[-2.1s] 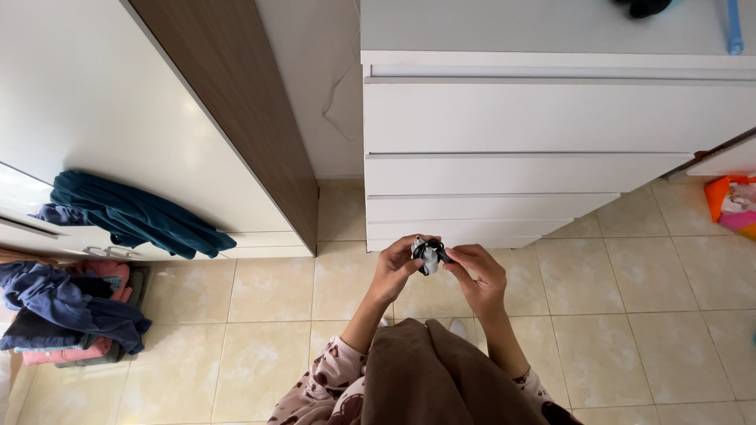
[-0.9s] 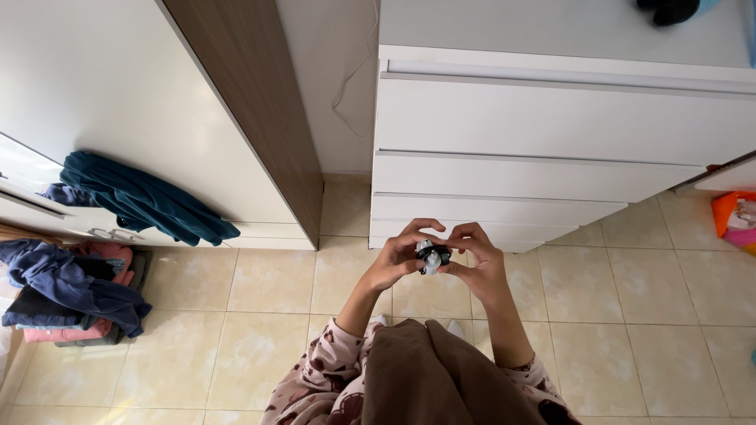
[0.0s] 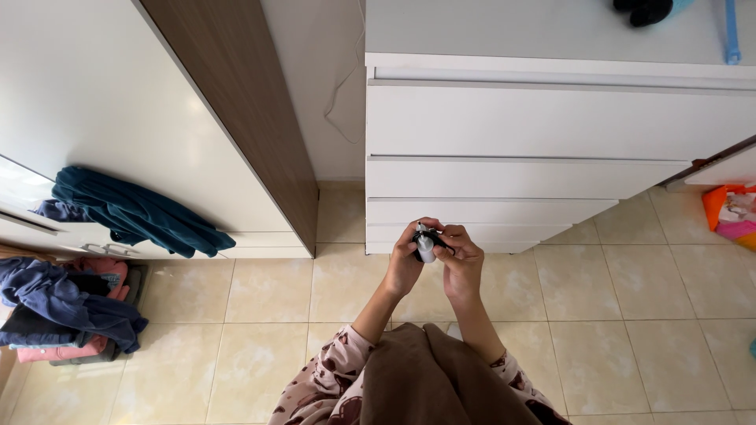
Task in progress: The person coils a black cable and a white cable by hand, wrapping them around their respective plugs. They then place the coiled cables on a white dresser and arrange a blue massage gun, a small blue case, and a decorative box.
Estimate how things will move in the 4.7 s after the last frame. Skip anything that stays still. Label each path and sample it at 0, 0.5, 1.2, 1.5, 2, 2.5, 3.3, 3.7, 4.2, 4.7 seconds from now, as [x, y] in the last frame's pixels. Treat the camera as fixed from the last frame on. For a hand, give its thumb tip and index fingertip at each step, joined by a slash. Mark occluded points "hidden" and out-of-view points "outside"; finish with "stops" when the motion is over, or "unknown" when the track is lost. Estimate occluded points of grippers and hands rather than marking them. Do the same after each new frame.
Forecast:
white plug with black cable: [425, 243] [413, 238] [417, 237] [430, 232] [506, 170] outside outside outside outside outside
left hand: [413, 243]/[433, 223] [395, 225]/[424, 215] [400, 220]/[430, 207] [413, 213]/[446, 208] [482, 173]/[498, 156] [554, 16]/outside outside outside outside outside
right hand: [433, 250]/[440, 239] [412, 255]/[430, 226] [427, 254]/[439, 224] [444, 242]/[447, 214] [498, 203]/[508, 158] [546, 13]/outside outside outside outside outside

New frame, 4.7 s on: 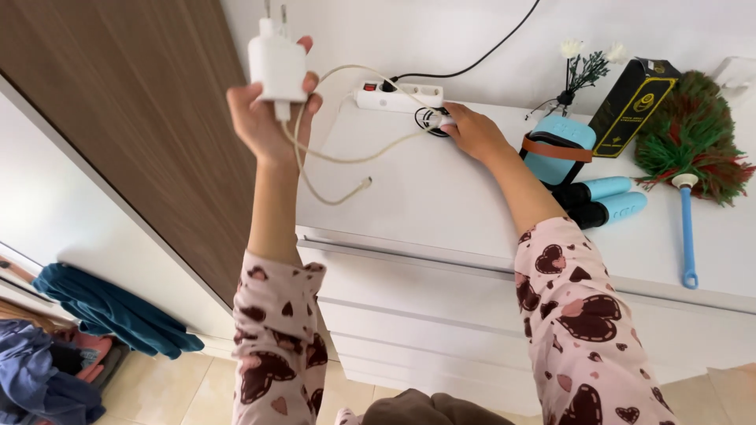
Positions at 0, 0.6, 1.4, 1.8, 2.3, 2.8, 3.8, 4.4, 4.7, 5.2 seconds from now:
white plug with black cable: [438, 122] [423, 147] hidden hidden hidden hidden hidden hidden hidden hidden
white charger with white cable: [278, 67] [251, 298] [240, 333] [307, 347] [357, 384] outside outside outside outside outside
left hand: [255, 82]/[284, 39] [209, 320]/[267, 264] [229, 357]/[240, 316] [305, 358]/[324, 319] [336, 386]/[369, 348] outside outside outside outside/[416, 420] outside
right hand: [444, 129]/[446, 103] [350, 275]/[337, 229] [445, 345]/[446, 339] [360, 398]/[369, 367] outside outside outside outside outside outside

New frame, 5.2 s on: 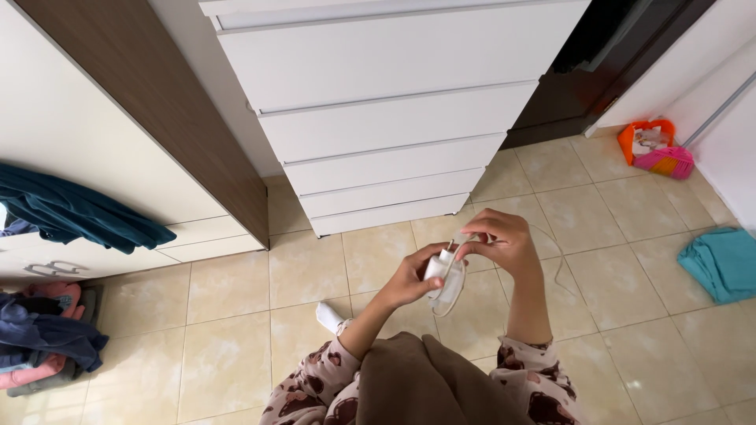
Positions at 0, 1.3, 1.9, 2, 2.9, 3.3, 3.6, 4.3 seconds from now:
white charger with white cable: [443, 276] [371, 223] [432, 268] [434, 269] [373, 241] [372, 236] [390, 242] [425, 281]
left hand: [443, 280]/[450, 245] [368, 215]/[346, 202] [442, 285]/[437, 240] [444, 287]/[440, 243] [364, 233]/[349, 216] [364, 224]/[352, 210] [402, 237]/[381, 216] [426, 282]/[430, 250]
right hand: [456, 251]/[465, 229] [400, 291]/[397, 273] [448, 256]/[460, 239] [451, 252]/[459, 235] [386, 286]/[382, 270] [394, 307]/[392, 284] [420, 299]/[424, 290] [435, 243]/[439, 233]

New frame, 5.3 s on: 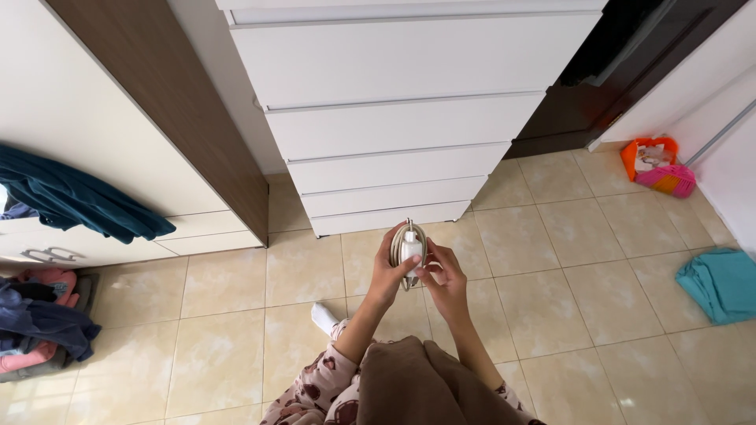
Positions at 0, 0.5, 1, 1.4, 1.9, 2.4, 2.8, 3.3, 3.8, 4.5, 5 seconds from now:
left hand: [416, 255]/[408, 224] [390, 238]/[402, 221] [390, 240]/[407, 223] [400, 249]/[412, 224] [409, 249]/[409, 225] [421, 254]/[418, 228] [420, 250]/[423, 229] [412, 243]/[410, 220] [416, 254]/[410, 221] [416, 259]/[406, 217] [410, 255]/[403, 213]
right hand: [417, 269]/[427, 239] [427, 272]/[429, 261] [437, 262]/[439, 249] [441, 257]/[445, 244] [438, 261]/[439, 249] [440, 265]/[448, 249] [432, 268]/[439, 245] [437, 267]/[433, 259] [429, 274]/[427, 263] [432, 274]/[428, 270] [433, 277]/[430, 272]

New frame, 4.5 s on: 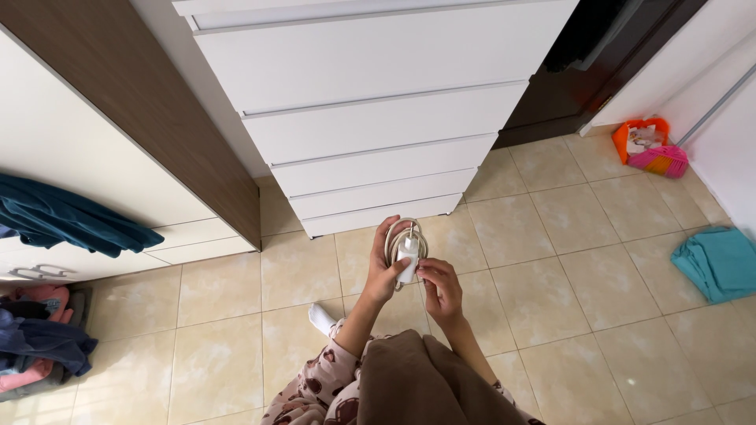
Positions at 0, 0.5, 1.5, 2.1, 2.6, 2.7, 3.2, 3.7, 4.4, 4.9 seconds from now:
white charger with white cable: [406, 254] [402, 254] [391, 249] [366, 224] [319, 176] [316, 165] outside outside stops
left hand: [409, 259]/[398, 218] [402, 256]/[394, 213] [382, 243]/[377, 216] [350, 220]/[354, 194] [269, 181]/[288, 151] [259, 173]/[275, 141] [223, 103]/[236, 102] [221, 14]/[226, 4] outside outside
right hand: [426, 273]/[422, 270] [426, 276]/[423, 271] [415, 278]/[407, 271] [362, 240]/[380, 207] [316, 193]/[333, 158] [316, 180]/[335, 141] outside outside outside outside

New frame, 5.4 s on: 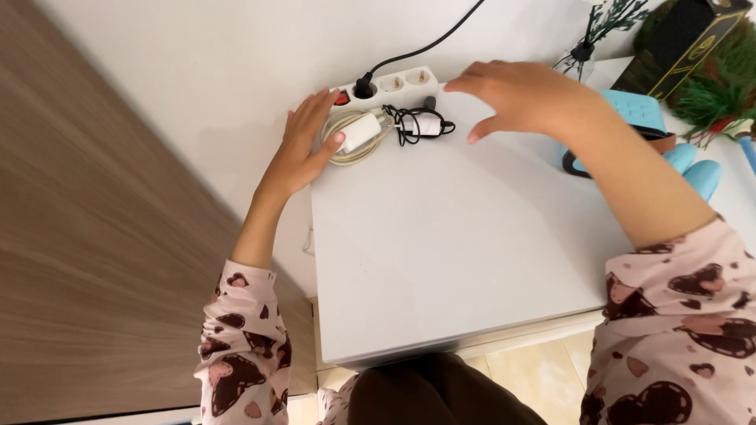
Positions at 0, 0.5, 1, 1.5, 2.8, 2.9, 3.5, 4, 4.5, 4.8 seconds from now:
white charger with white cable: [357, 132] [316, 127] stops
blue speaker with brown strap: [631, 123] [591, 127] [474, 88] [460, 84] [454, 83] stops
blue microphone with black head: [677, 159] [677, 159] [677, 159] [677, 159] [518, 107] [506, 107] [494, 111] stops
blue microphone with black head: [702, 181] [702, 181] [702, 181] [702, 181] [549, 124] [535, 117] [528, 103] [515, 96] stops
left hand: [343, 134]/[336, 94] [395, 127]/[397, 91] [440, 106]/[455, 51] [444, 114]/[441, 34] [436, 111]/[429, 41] [435, 111]/[427, 42] [434, 115]/[425, 44] [436, 113]/[426, 44] [432, 118]/[421, 47] [442, 117]/[421, 22]
right hand: [473, 141]/[450, 86] [603, 154]/[585, 85] [482, 97]/[462, 39] [606, 212]/[603, 147] [506, 155]/[504, 103] [498, 147]/[496, 92] [535, 152]/[522, 77] [522, 146]/[508, 85] [533, 136]/[536, 63] [649, 42]/[674, 16]

